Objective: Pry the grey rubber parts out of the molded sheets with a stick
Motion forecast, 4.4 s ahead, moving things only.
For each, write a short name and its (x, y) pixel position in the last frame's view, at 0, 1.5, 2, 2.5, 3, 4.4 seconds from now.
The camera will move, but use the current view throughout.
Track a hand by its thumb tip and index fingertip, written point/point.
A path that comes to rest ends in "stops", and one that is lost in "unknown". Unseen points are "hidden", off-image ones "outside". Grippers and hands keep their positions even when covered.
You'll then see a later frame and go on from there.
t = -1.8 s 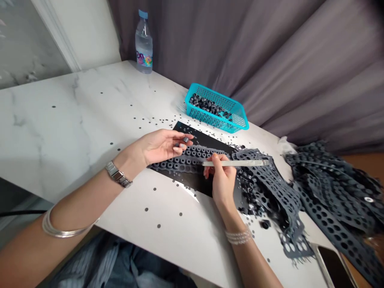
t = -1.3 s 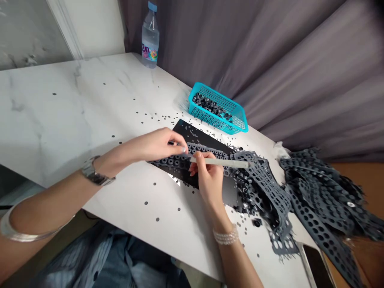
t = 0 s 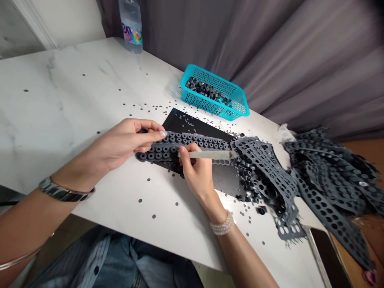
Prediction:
white pointed stick: (208, 154) (205, 153) (200, 153) (229, 149) (252, 147) (207, 143)
grey molded rubber sheet: (183, 144) (185, 143) (182, 143) (184, 147) (184, 147) (193, 135)
small grey rubber parts: hidden hidden (138, 133) (146, 127) hidden hidden
left hand: (166, 137)/(164, 138) (164, 156)/(169, 154) (161, 141)/(161, 142) (156, 117)/(155, 110) unknown
right hand: (182, 148)/(182, 159) (176, 149)/(177, 159) (173, 148)/(174, 159) (206, 137)/(202, 147) (227, 135)/(220, 143) (182, 138)/(179, 147)

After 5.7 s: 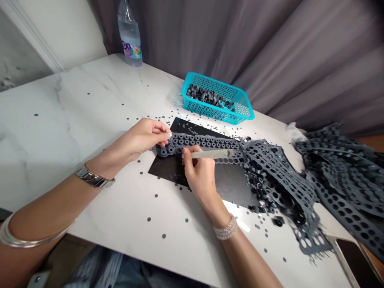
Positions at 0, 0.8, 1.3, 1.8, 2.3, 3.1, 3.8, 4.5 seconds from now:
white pointed stick: (209, 154) (327, 172) (205, 146) (201, 149) (203, 148) (237, 146) (203, 147) (197, 150)
left hand: (172, 135)/(172, 136) (212, 160)/(231, 149) (168, 155)/(173, 154) (168, 153)/(171, 156) (162, 137)/(161, 138) (174, 140)/(177, 138) (162, 157)/(164, 156) (161, 155)/(164, 158)
right hand: (186, 148)/(185, 160) (290, 137)/(280, 144) (182, 144)/(180, 156) (177, 147)/(176, 157) (178, 146)/(177, 158) (207, 134)/(200, 144) (175, 145)/(173, 156) (170, 148)/(169, 159)

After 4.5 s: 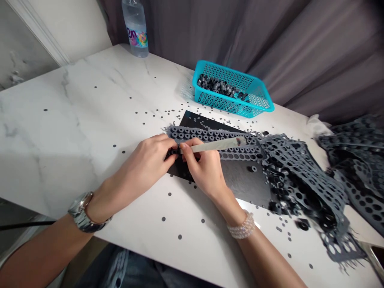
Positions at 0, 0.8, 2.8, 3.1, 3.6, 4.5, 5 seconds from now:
white pointed stick: (213, 146) (240, 140) (304, 141) (281, 152) (277, 150) (292, 153) (315, 161)
grey molded rubber sheet: (213, 141) (215, 148) (215, 148) (197, 145) (190, 142) (195, 144) (195, 144)
small grey rubber parts: hidden hidden hidden hidden hidden (234, 131) (225, 133)
left hand: (173, 151)/(176, 155) (164, 132)/(165, 134) (263, 61)/(261, 79) (235, 152)/(236, 149) (234, 155)/(232, 155) (236, 131)/(233, 131) (225, 128)/(230, 128)
right hand: (184, 144)/(182, 156) (205, 132)/(198, 144) (270, 135)/(262, 142) (257, 144)/(247, 154) (250, 147)/(246, 160) (265, 143)/(253, 153) (279, 144)/(263, 150)

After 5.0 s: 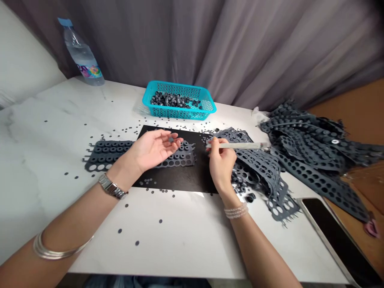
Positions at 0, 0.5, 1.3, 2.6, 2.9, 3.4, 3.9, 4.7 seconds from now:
white pointed stick: (238, 146) (212, 145) (211, 144) (203, 145) (206, 144) (226, 144) (202, 146) (200, 146)
left hand: (171, 135)/(172, 134) (183, 157)/(187, 153) (173, 137)/(173, 137) (178, 156)/(180, 159) (175, 146)/(173, 146) (162, 134)/(165, 132) (171, 146)/(176, 145) (164, 136)/(163, 136)
right hand: (213, 138)/(207, 146) (192, 145)/(191, 155) (193, 144)/(191, 154) (184, 148)/(184, 157) (186, 147)/(184, 156) (202, 138)/(197, 147) (181, 147)/(180, 156) (182, 146)/(180, 156)

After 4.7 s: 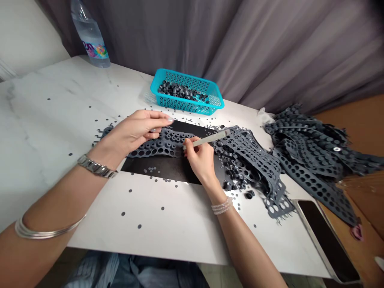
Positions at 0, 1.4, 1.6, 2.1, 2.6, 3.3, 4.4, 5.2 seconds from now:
white pointed stick: (207, 139) (205, 140) (204, 140) (204, 138) (216, 136) (201, 139) (217, 136) (217, 136)
grey molded rubber sheet: (150, 145) (141, 141) (142, 141) (151, 146) (149, 149) (145, 143) (154, 145) (154, 145)
small grey rubber parts: hidden hidden hidden (167, 125) (158, 124) hidden (156, 129) hidden
left hand: (173, 125)/(171, 125) (173, 149)/(179, 147) (174, 148)/(179, 147) (168, 130)/(168, 129) (161, 116)/(161, 115) (171, 147)/(173, 145) (155, 124)/(161, 115) (170, 80)/(172, 83)
right hand: (188, 138)/(185, 148) (184, 138)/(181, 148) (184, 138)/(181, 148) (185, 137)/(181, 147) (194, 133)/(189, 142) (178, 138)/(177, 148) (198, 132)/(194, 142) (197, 131)/(193, 141)

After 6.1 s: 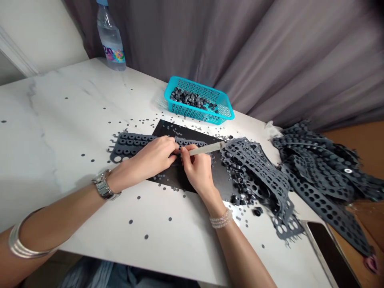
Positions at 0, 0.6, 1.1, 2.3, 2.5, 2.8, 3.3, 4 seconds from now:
white pointed stick: (204, 150) (217, 148) (218, 147) (199, 148) (207, 148) (216, 147) (205, 152) (199, 151)
grey molded rubber sheet: (159, 147) (166, 156) (166, 156) (167, 156) (168, 157) (168, 157) (168, 157) (173, 155)
small grey rubber parts: hidden (172, 137) (156, 140) (157, 142) (158, 138) (166, 141) hidden hidden
left hand: (176, 153)/(177, 157) (172, 136)/(175, 135) (166, 132)/(174, 131) (171, 151)/(172, 151) (169, 132)/(169, 133) (168, 137)/(174, 134) (169, 145)/(177, 143) (170, 163)/(169, 166)
right hand: (184, 148)/(181, 157) (197, 148)/(194, 158) (196, 144)/(192, 154) (180, 148)/(178, 158) (185, 147)/(183, 159) (195, 145)/(191, 157) (182, 150)/(179, 159) (179, 150)/(177, 160)

